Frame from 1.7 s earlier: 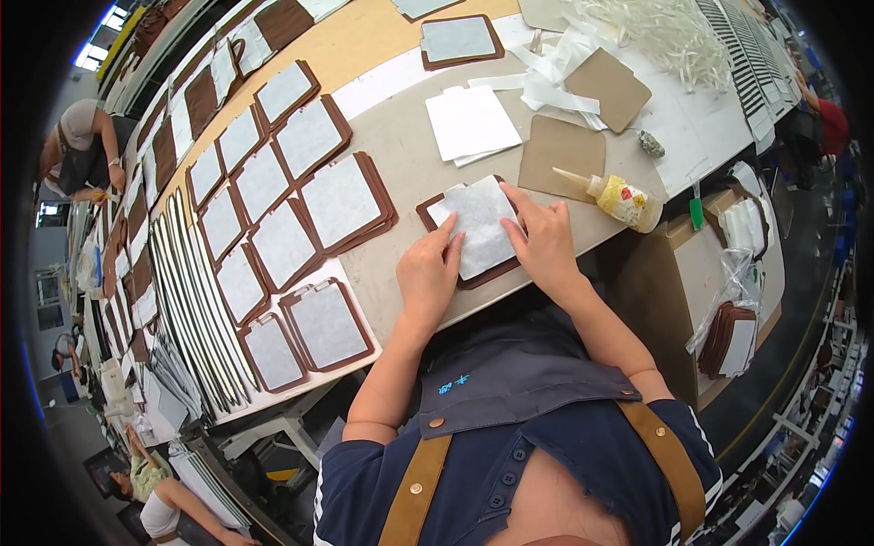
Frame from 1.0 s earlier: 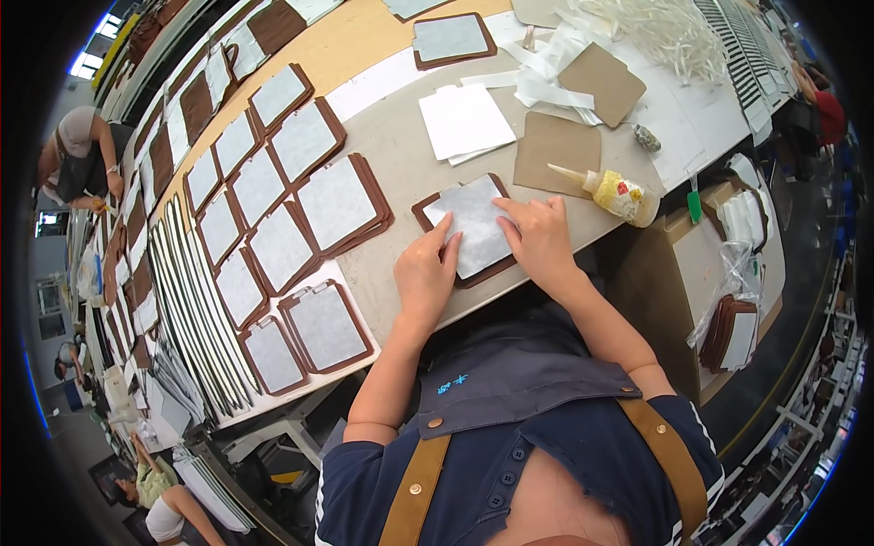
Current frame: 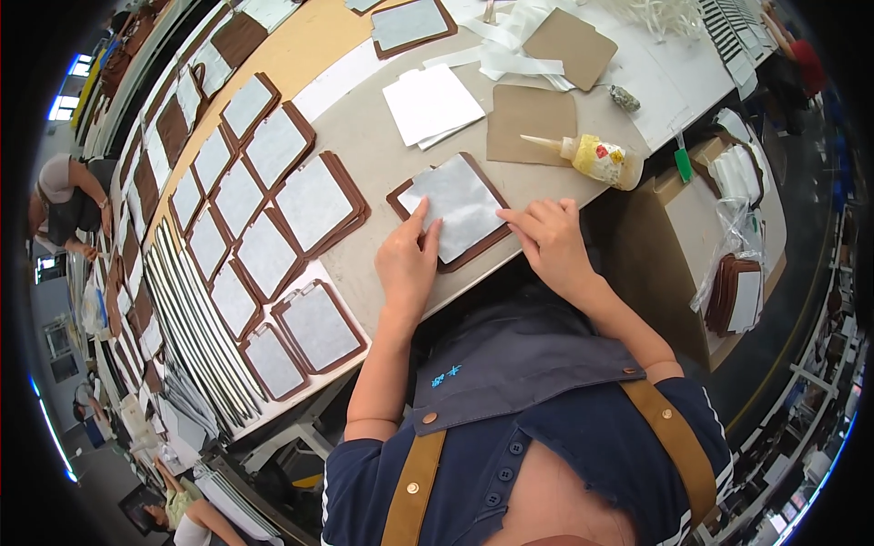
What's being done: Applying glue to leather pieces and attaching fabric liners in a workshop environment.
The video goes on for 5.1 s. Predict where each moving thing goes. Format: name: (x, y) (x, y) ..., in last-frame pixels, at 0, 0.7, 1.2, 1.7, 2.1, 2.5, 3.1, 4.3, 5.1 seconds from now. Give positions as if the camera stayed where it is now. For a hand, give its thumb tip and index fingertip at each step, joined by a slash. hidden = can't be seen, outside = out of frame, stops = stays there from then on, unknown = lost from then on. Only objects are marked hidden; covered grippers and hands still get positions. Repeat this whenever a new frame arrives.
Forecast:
brown leather piece: (452, 210) (452, 210) (452, 210) (452, 210) (452, 210) (452, 210) (452, 210) (444, 211) (452, 238)
white fabric liner: (453, 207) (450, 211) (448, 210) (456, 206) (456, 206) (456, 206) (456, 206) (444, 212) (445, 243)
left hand: (437, 224)/(425, 200) (421, 224)/(418, 202) (410, 218)/(411, 197) (415, 222)/(409, 195) (377, 219)/(374, 196) (390, 215)/(385, 189) (408, 221)/(402, 196) (399, 238)/(389, 222) (430, 249)/(382, 213)
right hand: (517, 228)/(505, 214) (510, 237)/(499, 219) (470, 272)/(451, 252) (470, 274)/(449, 255) (412, 266)/(409, 190) (407, 255)/(410, 182) (455, 283)/(456, 202) (490, 241)/(488, 239) (443, 265)/(420, 191)

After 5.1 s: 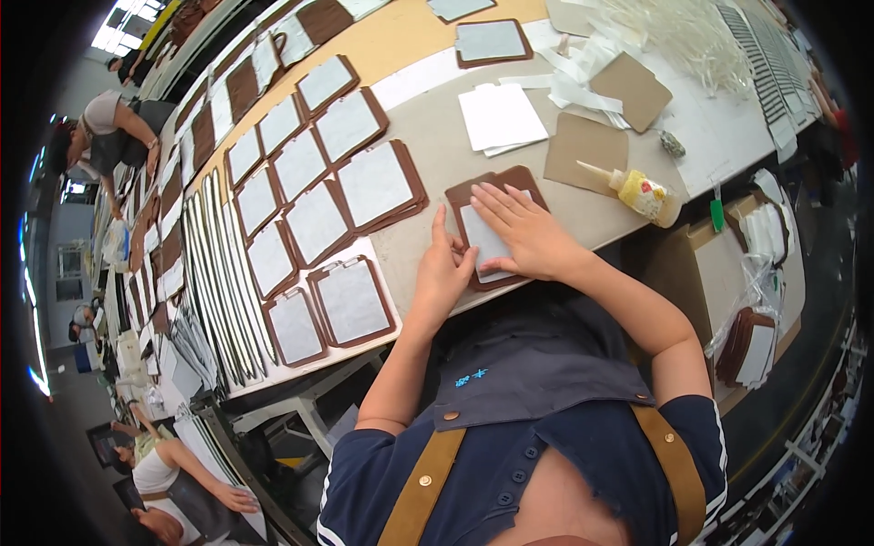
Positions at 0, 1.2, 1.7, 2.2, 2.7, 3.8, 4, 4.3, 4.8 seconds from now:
brown leather piece: (498, 242) (275, 132) (277, 124) stops
white fabric liner: (492, 244) (273, 132) (275, 124) stops
glue bottle with yellow label: (645, 195) (645, 195) (638, 191) (656, 193) (646, 167) (532, 137) stops
left hand: (473, 250)/(436, 207) (256, 136)/(253, 137) (330, 150)/(327, 155) (474, 250)/(461, 216) (495, 241)/(483, 210) (482, 228)/(472, 203) stops
right hand: (484, 266)/(477, 193) (537, 219)/(544, 189) (623, 192)/(640, 166) (671, 196)/(677, 180) (671, 162)/(672, 145) (539, 134)/(544, 96) stops

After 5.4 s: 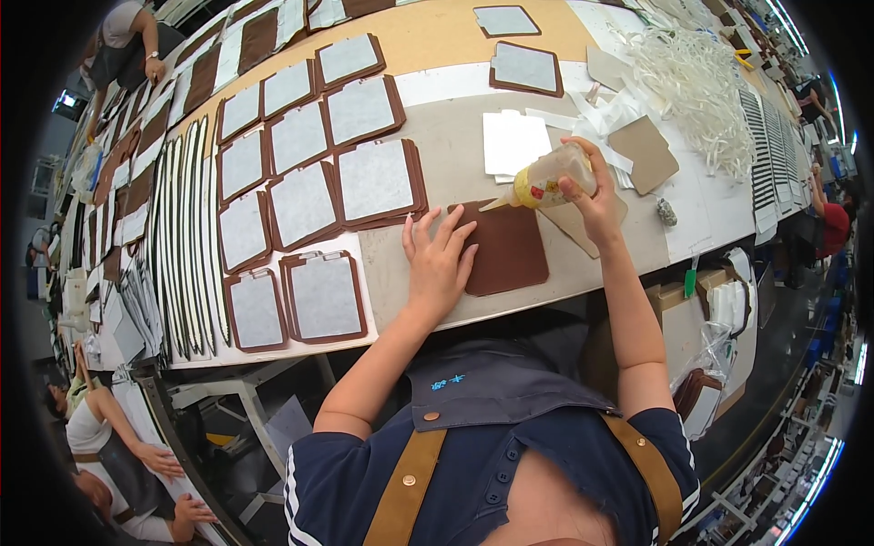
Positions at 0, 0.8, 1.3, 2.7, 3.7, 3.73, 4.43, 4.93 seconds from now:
glue bottle with yellow label: (550, 179) (555, 217) (534, 211) (551, 249) (547, 228) (550, 228) (564, 229) (562, 240)
left hand: (470, 248)/(471, 226) (429, 238)/(437, 226) stops
right hand: (558, 181)/(565, 142) (560, 225)/(586, 187) (538, 224)/(562, 175) (570, 249)/(564, 203) (554, 239)/(586, 207) (557, 239)/(588, 206) (553, 245)/(597, 208) (546, 257)/(595, 218)

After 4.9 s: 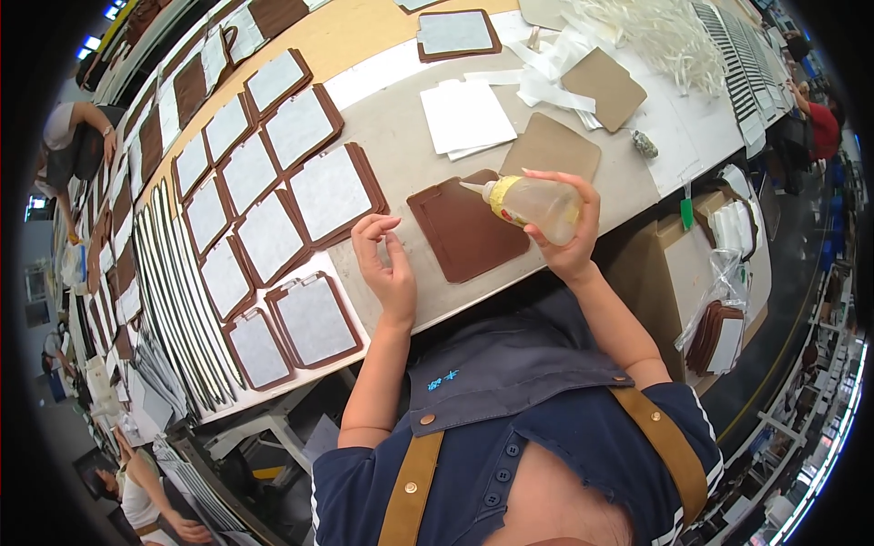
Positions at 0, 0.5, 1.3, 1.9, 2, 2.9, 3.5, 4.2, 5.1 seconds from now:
glue bottle with yellow label: (530, 205) (553, 192) (558, 131) (565, 150) (570, 158) (597, 278) (571, 293) (622, 204) (626, 199)
right hand: (518, 226)/(560, 172) (540, 207)/(582, 165) (567, 124)/(570, 92) (571, 140)/(569, 106) (576, 150)/(571, 114) (596, 280)/(622, 260) (559, 299)/(601, 271) (645, 211)/(643, 199) (447, 130)/(452, 130)

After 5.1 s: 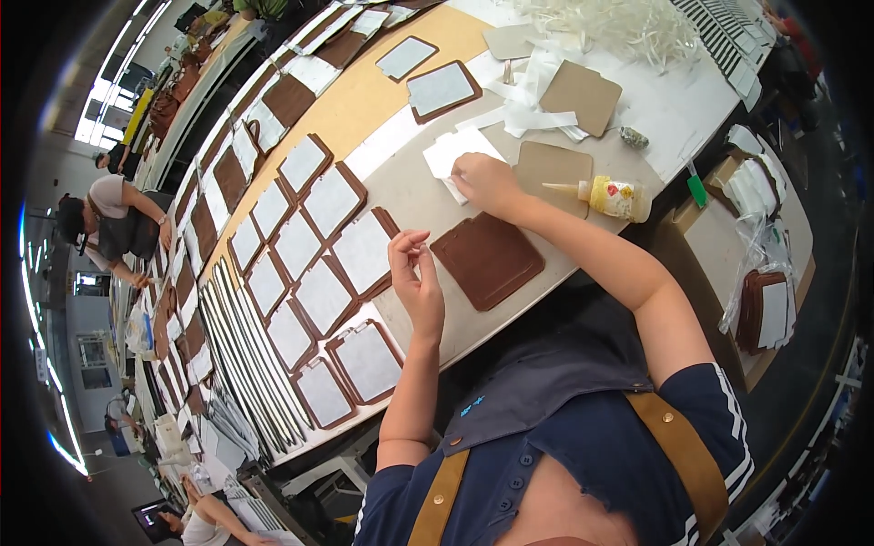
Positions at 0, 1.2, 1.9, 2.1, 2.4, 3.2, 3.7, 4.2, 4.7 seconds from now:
white fabric liner: (460, 156) (543, 67) (460, 260) (480, 265) (492, 269) (484, 253) stops
left hand: (422, 248)/(423, 235) (444, 191)/(436, 183) (440, 259)/(453, 243) (456, 267)/(464, 254) (476, 280)/(447, 251) (467, 269)/(465, 251) (468, 269)/(464, 253) unknown
right hand: (455, 178)/(460, 176) (567, 58)/(553, 52) (493, 258)/(496, 232) (501, 267)/(505, 260) (513, 264)/(519, 256) (505, 249)/(507, 228) (507, 247)/(501, 231) stops

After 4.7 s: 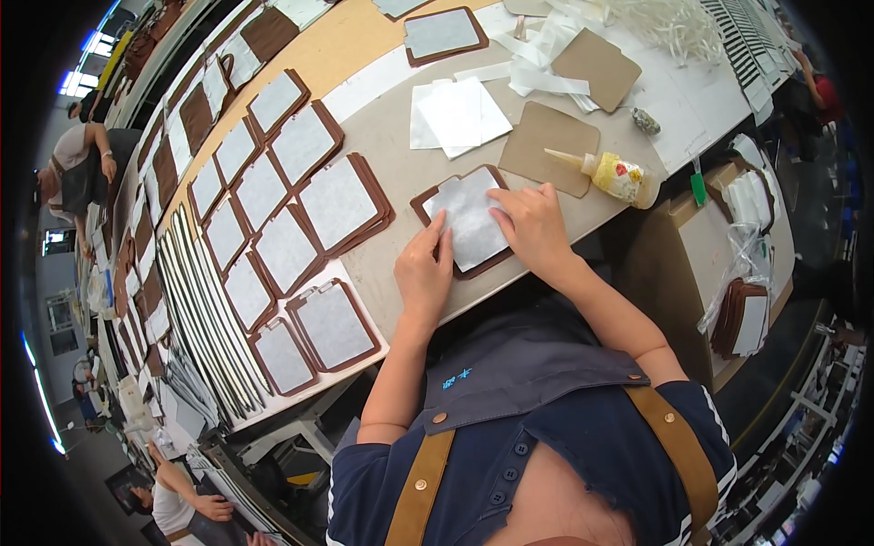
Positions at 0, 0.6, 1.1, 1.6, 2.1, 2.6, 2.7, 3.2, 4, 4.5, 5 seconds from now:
left hand: (448, 233)/(444, 213) (447, 233)/(443, 214) (449, 234)/(444, 214) (444, 237)/(439, 215) (433, 225)/(426, 203) (421, 229)/(420, 211) (417, 230)/(417, 212) (416, 230)/(417, 214) (410, 230)/(413, 213) (408, 228)/(411, 211) (436, 240)/(444, 251)
right hand: (494, 212)/(491, 196) (526, 225)/(521, 209) unknown

